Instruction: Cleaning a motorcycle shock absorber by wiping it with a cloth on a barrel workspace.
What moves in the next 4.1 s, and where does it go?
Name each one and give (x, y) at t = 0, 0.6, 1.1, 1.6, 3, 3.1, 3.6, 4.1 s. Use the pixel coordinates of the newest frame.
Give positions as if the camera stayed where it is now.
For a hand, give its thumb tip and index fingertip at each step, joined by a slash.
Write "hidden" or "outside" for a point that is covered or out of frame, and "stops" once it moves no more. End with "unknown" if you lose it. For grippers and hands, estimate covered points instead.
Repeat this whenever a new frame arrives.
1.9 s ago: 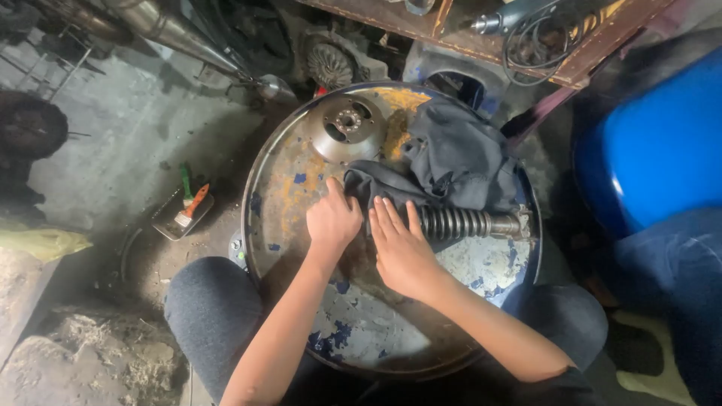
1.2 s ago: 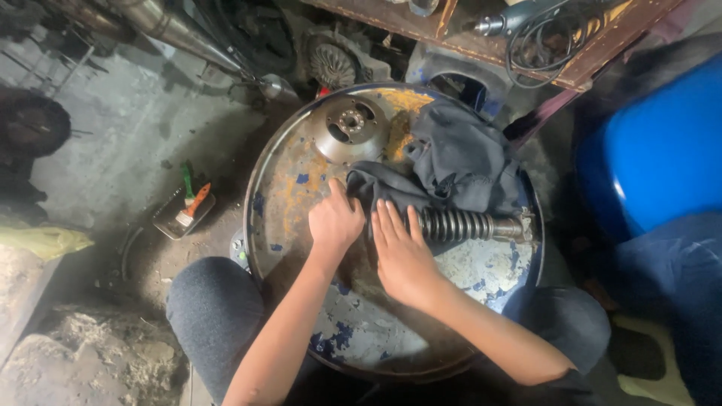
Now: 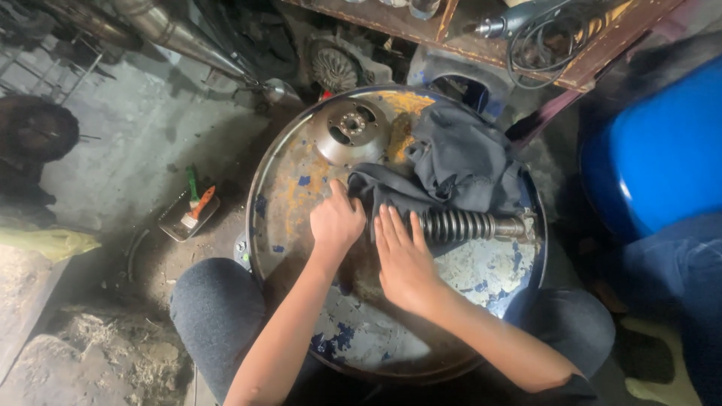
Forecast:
right hand: (383, 271)/(377, 221) (378, 279)/(376, 231) (383, 262)/(380, 215) (387, 275)/(380, 227) (390, 280)/(381, 245) (384, 264)/(372, 225) (381, 256)/(374, 213) (382, 285)/(370, 237)

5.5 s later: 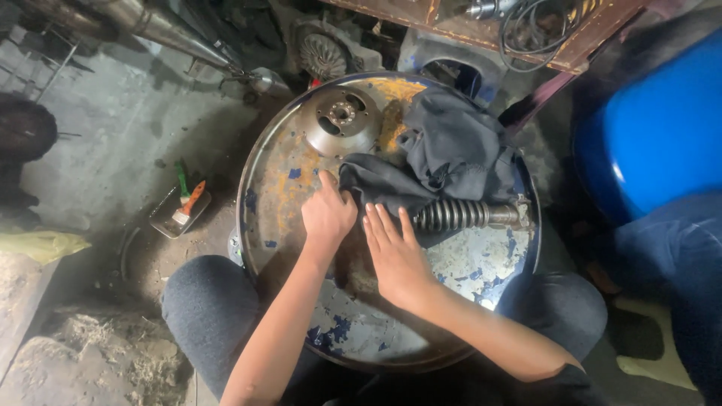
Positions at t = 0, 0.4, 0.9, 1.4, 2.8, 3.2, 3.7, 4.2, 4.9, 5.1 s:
left hand: (344, 195)/(334, 186) (344, 193)/(335, 185) (345, 193)/(335, 187) (343, 192)/(335, 188) (346, 192)/(334, 188) (350, 194)/(336, 191) (347, 206)/(333, 204) (348, 204)/(340, 202) (348, 206)/(340, 214) (347, 206)/(340, 216)
right hand: (389, 265)/(366, 219) (395, 263)/(369, 219) (401, 252)/(376, 209) (386, 252)/(374, 207) (376, 265)/(367, 219) (385, 234)/(372, 198) (386, 249)/(375, 217) (399, 213)/(382, 206) (415, 70)/(418, 68) (439, 48)/(441, 52)

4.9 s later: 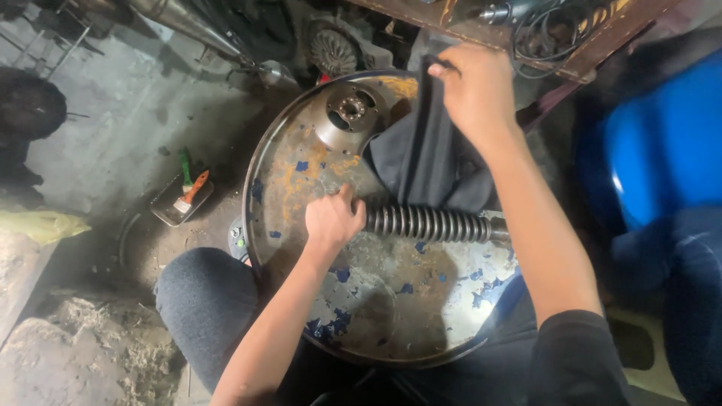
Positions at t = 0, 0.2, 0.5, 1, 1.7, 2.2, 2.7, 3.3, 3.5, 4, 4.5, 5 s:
black coil-spring shock absorber: (429, 222) (427, 223) (426, 220) (420, 218) (419, 240) (419, 227) (421, 226) (428, 226) (423, 223) (432, 224) (441, 227) (445, 224)
dark grey cloth: (438, 147) (443, 144) (443, 139) (443, 141) (443, 141) (443, 141) (454, 144) (466, 125) (435, 147) (454, 154) stops
left hand: (354, 200)/(347, 208) (354, 200)/(346, 210) (352, 200)/(342, 209) (357, 204)/(344, 203) (355, 212)/(342, 216) (354, 201)/(343, 206) (356, 192)/(346, 200) (357, 189)/(345, 208) (360, 184)/(345, 212) (358, 186)/(346, 196) (357, 187)/(345, 194) (351, 194)/(343, 177)
right hand: (430, 67)/(433, 65) (454, 46)/(456, 51) (455, 32)/(452, 29) (443, 244)/(448, 207) (441, 266)/(446, 234) (436, 253)/(443, 222) (394, 177)/(396, 148) (519, 68)/(505, 35) (470, 128)/(458, 109) (379, 223)/(373, 189) (376, 225)/(373, 201) (391, 219)/(381, 201)

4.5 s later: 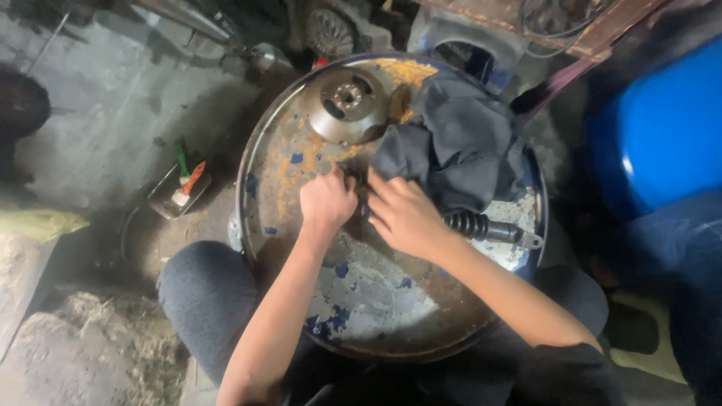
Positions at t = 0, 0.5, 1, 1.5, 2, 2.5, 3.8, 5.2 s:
left hand: (352, 180)/(339, 187) (346, 188)/(337, 170) (343, 176)/(338, 166) (345, 195)/(340, 162) (334, 196)/(336, 164) (338, 191)/(331, 163) (335, 200)/(325, 167) (338, 182)/(337, 170)
right hand: (371, 221)/(368, 196) (387, 214)/(375, 196) (376, 242)/(363, 227) (384, 217)/(376, 201) (365, 244)/(355, 227) (381, 238)/(367, 218) (384, 266)/(367, 221) (372, 263)/(370, 214)

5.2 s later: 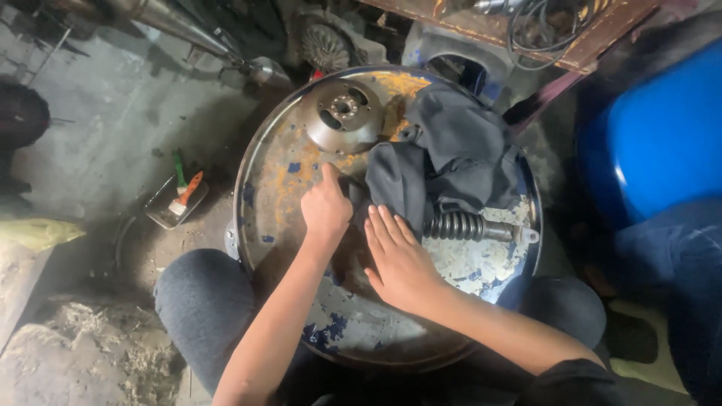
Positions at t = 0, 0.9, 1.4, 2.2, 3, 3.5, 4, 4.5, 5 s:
black coil-spring shock absorber: (433, 223) (436, 223) (433, 222) (432, 223) (433, 234) (432, 223) (436, 229) (432, 237) (421, 235)
left hand: (335, 191)/(335, 180) (344, 194)/(336, 178) (342, 183)/(333, 178) (336, 194)/(319, 167) (342, 218)/(332, 200) (337, 182)/(332, 170) (344, 192)/(338, 188) (337, 188)/(330, 181) (336, 195)/(321, 172)
right hand: (369, 272)/(367, 223) (369, 232)/(362, 194) (361, 250)/(364, 203) (379, 239)/(365, 225) (377, 254)/(362, 242) (375, 237)/(363, 207) (373, 246)/(362, 213) (380, 240)/(366, 225) (384, 217)/(368, 207)

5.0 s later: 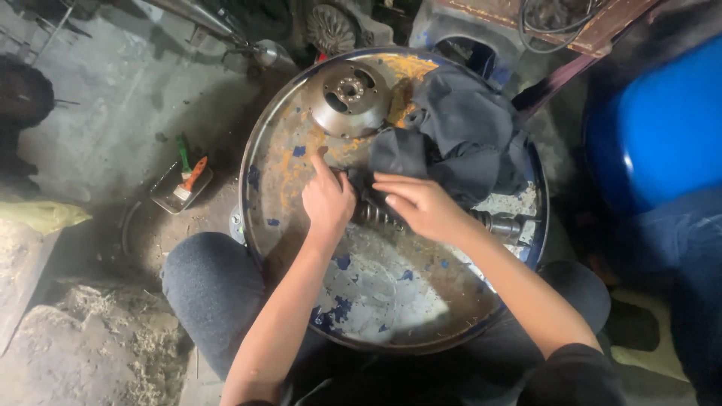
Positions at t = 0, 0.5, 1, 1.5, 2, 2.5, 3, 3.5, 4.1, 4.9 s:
black coil-spring shock absorber: (426, 217) (437, 224) (439, 217) (436, 212) (436, 212) (439, 212) (436, 213) (438, 213) (434, 217) (440, 210)
left hand: (341, 175)/(325, 152) (335, 166)/(334, 158) (336, 165)/(336, 161) (335, 164)/(333, 163) (337, 169)/(335, 161) (340, 165)/(336, 162) (336, 166)/(336, 159) (336, 169)/(337, 163) (341, 164)/(333, 157) (344, 192)/(338, 177)
right hand: (390, 196)/(374, 186) (375, 252)/(372, 209) (373, 247)/(372, 201) (382, 225)/(372, 210) (382, 250)/(369, 219) (376, 235)/(374, 202) (372, 248)/(370, 206) (368, 223)/(356, 196) (372, 231)/(370, 231) (375, 214)/(376, 213)

